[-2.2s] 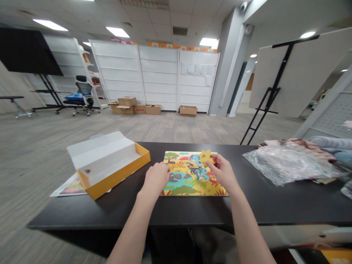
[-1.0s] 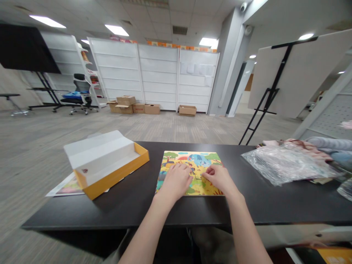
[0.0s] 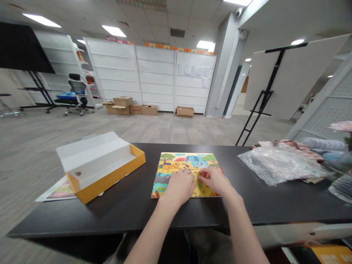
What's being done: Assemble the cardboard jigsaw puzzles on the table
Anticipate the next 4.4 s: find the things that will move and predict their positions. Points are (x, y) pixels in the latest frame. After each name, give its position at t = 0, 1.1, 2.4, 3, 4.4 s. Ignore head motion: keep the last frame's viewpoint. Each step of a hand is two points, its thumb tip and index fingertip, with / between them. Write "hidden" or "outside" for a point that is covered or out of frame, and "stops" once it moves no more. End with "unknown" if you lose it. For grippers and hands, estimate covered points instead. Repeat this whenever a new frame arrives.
left hand: (195, 183)/(193, 182) (192, 181)/(190, 178) (170, 192)/(171, 178) (171, 186)/(170, 174) (160, 163)/(159, 160)
right hand: (201, 177)/(199, 177) (206, 173)/(203, 172) (217, 174)/(220, 173) (219, 174)/(222, 174) (220, 168)/(219, 165)

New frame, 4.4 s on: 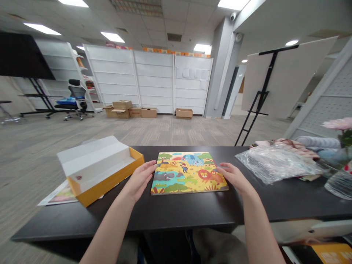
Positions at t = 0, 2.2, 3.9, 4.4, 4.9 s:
orange cardboard box with white lid: (103, 171) (109, 155) (167, 164) (168, 162) (171, 160)
colorful animal puzzle board: (187, 172) (187, 179) stops
yellow-green jigsaw piece: hidden (217, 186) (187, 164) (179, 167) (183, 168)
orange and yellow jigsaw piece: hidden hidden hidden (220, 182) (224, 175)
left hand: (158, 165)/(158, 162) (125, 172)/(126, 170) (153, 159)/(149, 160) (150, 156)/(149, 157) (153, 156)/(151, 156)
right hand: (217, 168)/(217, 165) (214, 171)/(216, 167) (193, 165)/(189, 160) (217, 184)/(222, 177) (222, 173)/(227, 174)

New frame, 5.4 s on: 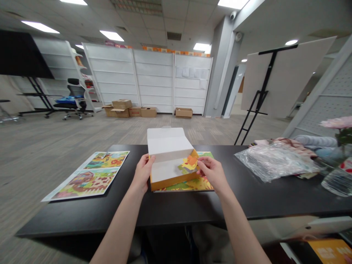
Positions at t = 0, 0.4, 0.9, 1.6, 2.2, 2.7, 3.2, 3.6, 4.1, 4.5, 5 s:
orange and yellow jigsaw piece: (190, 161) (182, 165) (184, 167) (184, 167) (182, 167) (181, 165) (181, 165) (182, 165) (182, 165) (182, 164) hidden
yellow patterned jigsaw piece: hidden (209, 175) (210, 171) (199, 162) hidden hidden hidden hidden hidden hidden hidden
yellow jigsaw piece: hidden hidden hidden hidden hidden hidden (198, 183) (199, 180) (199, 179) (196, 159) (178, 168)
right hand: (196, 160)/(198, 161) (210, 172)/(212, 173) (211, 172)/(212, 174) (203, 158)/(205, 159) (208, 168)/(207, 171) (201, 181)/(206, 187) (200, 194)/(198, 183) (202, 189)/(201, 180) (200, 188)/(203, 181) (197, 165)/(202, 162) (184, 160)/(184, 162)

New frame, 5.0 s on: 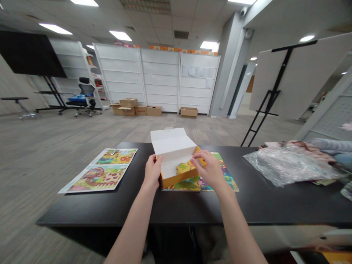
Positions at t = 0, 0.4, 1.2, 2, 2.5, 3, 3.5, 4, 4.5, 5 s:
orange cardboard box with white lid: (175, 158) (173, 158) (173, 158) (172, 157) (171, 157) (172, 157) (172, 156) (161, 154) stops
yellow jigsaw piece: (185, 167) (180, 164) (180, 164) (179, 164) (179, 164) (179, 164) hidden hidden hidden hidden
lime and yellow jigsaw piece: hidden (191, 183) (191, 183) (194, 180) (193, 178) (194, 178) (185, 159) (169, 159) (169, 161) (170, 162)
left hand: (163, 156)/(160, 156) (158, 156)/(155, 156) (159, 157)/(156, 156) (159, 159)/(155, 157) (158, 159)/(155, 158) (159, 159)/(155, 157) (160, 157)/(157, 155) (146, 158)/(144, 157) stops
right hand: (193, 160)/(193, 161) (201, 186)/(202, 184) (198, 187)/(198, 183) (193, 181)/(195, 179) (191, 179)/(196, 177) (192, 181)/(195, 179) (190, 165)/(193, 164) (186, 181)/(187, 180) (186, 189)/(188, 187) (186, 187)/(186, 185)

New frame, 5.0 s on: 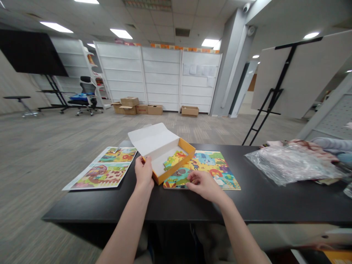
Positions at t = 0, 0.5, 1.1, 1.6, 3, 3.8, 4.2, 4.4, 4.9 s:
green jigsaw piece: (183, 182) (184, 173) (184, 173) (183, 171) (185, 183) (185, 172) stops
right hand: (188, 185)/(188, 183) (189, 174)/(190, 177) (189, 172)/(192, 176) (189, 165)/(191, 170) (191, 190)/(189, 177) (192, 168)/(190, 171) (192, 166)/(191, 169) (193, 167)/(191, 170) (185, 178)/(191, 175)

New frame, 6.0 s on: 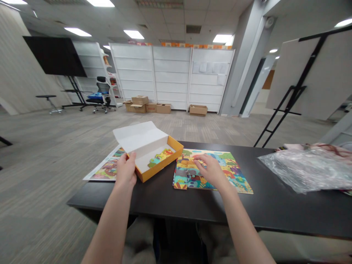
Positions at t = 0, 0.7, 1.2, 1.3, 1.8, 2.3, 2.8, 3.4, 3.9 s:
orange cardboard box with white lid: (150, 151) (147, 154) (145, 157) stops
teal and orange corner jigsaw piece: (180, 184) (180, 184) (183, 185) (183, 183) (169, 177) (155, 172) (141, 166) stops
right hand: (195, 161)/(193, 162) (192, 176)/(194, 171) (191, 176)/(192, 170) (190, 175)/(188, 170) (192, 176)/(184, 171) (190, 177)/(183, 171) (195, 178)/(196, 171) (200, 176)/(199, 171) (200, 177)/(199, 173)

